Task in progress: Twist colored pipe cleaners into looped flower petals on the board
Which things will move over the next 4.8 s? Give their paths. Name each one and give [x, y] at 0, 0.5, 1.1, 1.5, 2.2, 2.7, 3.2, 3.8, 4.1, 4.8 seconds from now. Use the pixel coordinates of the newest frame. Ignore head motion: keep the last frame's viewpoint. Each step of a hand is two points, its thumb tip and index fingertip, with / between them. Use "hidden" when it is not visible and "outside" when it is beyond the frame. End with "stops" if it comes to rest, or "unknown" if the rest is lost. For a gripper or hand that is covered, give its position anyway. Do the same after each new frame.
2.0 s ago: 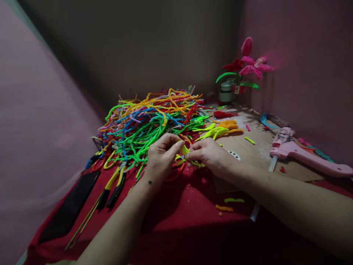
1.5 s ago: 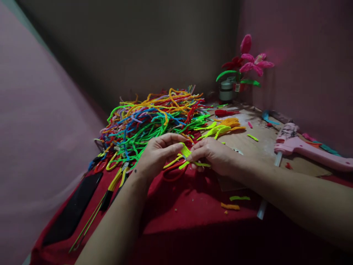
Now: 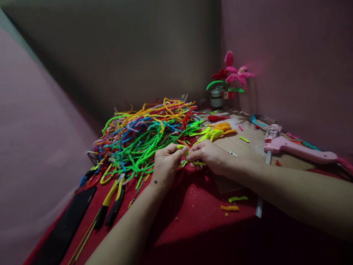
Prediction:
neon yellow pipe cleaner petal: [184, 151] [188, 145] [192, 139] [190, 144] [194, 140] [195, 132] [194, 137] [187, 141] [188, 144] [185, 151]
left hand: [188, 148]/[189, 152] [190, 152]/[187, 155] [188, 146]/[188, 148] [196, 157]/[194, 155] [199, 156]/[196, 156] [188, 150]/[187, 153] [199, 158]/[193, 158] [186, 145]/[184, 149] [185, 144]/[185, 143] [184, 146]/[185, 151]
right hand: [187, 160]/[192, 162] [188, 152]/[194, 156] [186, 143]/[192, 143] [185, 148]/[194, 152] [188, 145]/[192, 146] [192, 138]/[198, 138] [189, 141]/[194, 143] [191, 148]/[192, 149] [186, 151]/[192, 154] [189, 159]/[195, 162]

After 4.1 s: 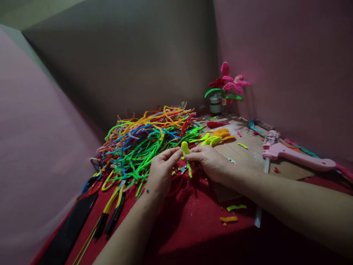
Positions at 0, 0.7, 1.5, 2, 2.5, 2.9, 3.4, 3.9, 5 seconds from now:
neon yellow pipe cleaner petal: [186, 152] [184, 159] [182, 161] [181, 155] [181, 156] [181, 156] [182, 157] [184, 161] [180, 159]
left hand: [183, 152]/[183, 151] [183, 154]/[184, 159] [180, 152]/[181, 158] [183, 157]/[183, 157] [184, 157]/[179, 158] [185, 157]/[178, 160] [188, 157]/[186, 159] [183, 154]/[182, 158] [188, 157]/[188, 164]
right hand: [184, 159]/[190, 162] [188, 167]/[193, 170] [182, 167]/[191, 171] [182, 163]/[189, 168] [184, 163]/[188, 169] [183, 163]/[187, 169] [187, 164]/[191, 169] [186, 166]/[190, 171] [187, 167]/[192, 171]

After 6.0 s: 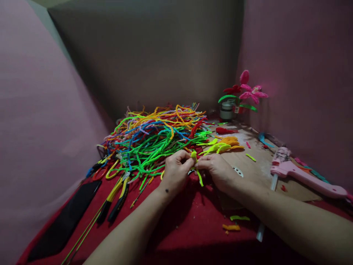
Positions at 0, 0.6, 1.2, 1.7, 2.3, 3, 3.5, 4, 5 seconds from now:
neon yellow pipe cleaner petal: [194, 158] [193, 161] [197, 154] [200, 149] [206, 142] [200, 150] [199, 152] [199, 150] [192, 164]
scissors with red and yellow handles: [182, 178] [182, 178] [182, 178] [182, 177] [177, 167] [184, 172] [182, 175] [173, 173] [184, 175]
left hand: [194, 159]/[193, 164] [194, 155]/[194, 156] [190, 159]/[191, 162] [179, 174]/[178, 174] [178, 170]/[181, 157] [185, 173]/[191, 159] [179, 175]/[183, 171] [174, 175]/[171, 170] [194, 168]/[190, 178]
right hand: [197, 169]/[202, 171] [193, 168]/[197, 174] [195, 162]/[200, 163] [199, 156]/[204, 156] [205, 147]/[210, 146] [201, 159]/[204, 154] [200, 163]/[202, 159] [196, 158]/[198, 159] [194, 156]/[191, 159]

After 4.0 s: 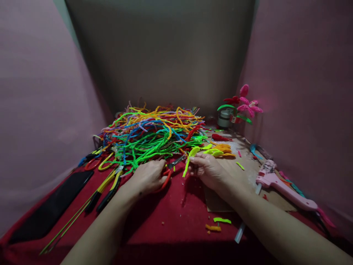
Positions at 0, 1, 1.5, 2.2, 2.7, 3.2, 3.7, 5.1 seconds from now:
neon yellow pipe cleaner petal: [193, 153] [185, 166] [179, 159] [203, 149] [201, 145] [204, 148] stops
left hand: [167, 174]/[164, 170] [187, 169]/[182, 179] [185, 165]/[183, 169] [207, 152]/[206, 153] [203, 148]/[202, 151] [207, 159]/[208, 159] [192, 165]/[193, 168] [161, 116]/[163, 116]
right hand: [189, 160]/[191, 161] [189, 158]/[185, 161] [190, 159]/[185, 158] [173, 202]/[174, 201] [174, 202]/[176, 201] [174, 201]/[175, 201] [175, 203]/[177, 205] [188, 163]/[187, 168]

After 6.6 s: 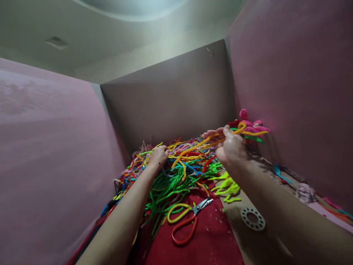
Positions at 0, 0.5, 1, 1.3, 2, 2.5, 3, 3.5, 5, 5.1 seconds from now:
bunch of orange pipe cleaners: [221, 135] [204, 168] [219, 144] [215, 158] [195, 160] [199, 159] [186, 194] [190, 227] [191, 216] [191, 216]
single orange pipe cleaner: hidden hidden hidden hidden hidden hidden hidden [200, 192] [188, 194] [189, 195]
left hand: [168, 149]/[169, 150] [163, 141]/[164, 141] [167, 153]/[169, 155] [171, 159]/[171, 159] [156, 146]/[156, 145] [159, 146]/[162, 148] [182, 195]/[181, 197] [197, 201]/[197, 197] [159, 178]/[160, 181] [163, 179]/[165, 180]
right hand: [226, 127]/[220, 131] [197, 144]/[196, 149] [218, 127]/[210, 140] [212, 143]/[204, 150] [192, 149]/[186, 152] [198, 146]/[188, 148] [191, 188]/[186, 192] [200, 180]/[196, 185] [212, 182]/[203, 186] [210, 202]/[196, 211]

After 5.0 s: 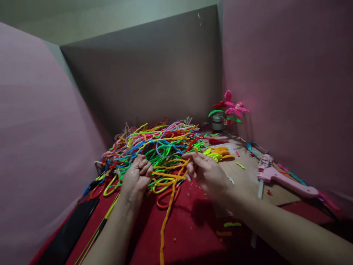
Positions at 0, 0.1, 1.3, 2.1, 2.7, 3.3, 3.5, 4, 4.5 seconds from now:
single orange pipe cleaner: [170, 167] [171, 167] [172, 168] [172, 159] [166, 171] [164, 171] [166, 157] [171, 157] [170, 156]
left hand: [142, 156]/[143, 158] [147, 157]/[148, 158] [154, 156]/[156, 155] [176, 159]/[183, 156] [150, 152]/[154, 155] [149, 151]/[153, 154] [155, 145]/[158, 145] [180, 159]/[181, 162] [179, 162]/[180, 163]
right hand: [193, 154]/[184, 158] [188, 167]/[174, 176] [192, 159]/[179, 166] [176, 161]/[176, 167] [173, 174]/[168, 168] [171, 177]/[175, 187] [175, 166]/[181, 175] [183, 163]/[179, 170] [182, 175]/[181, 172]

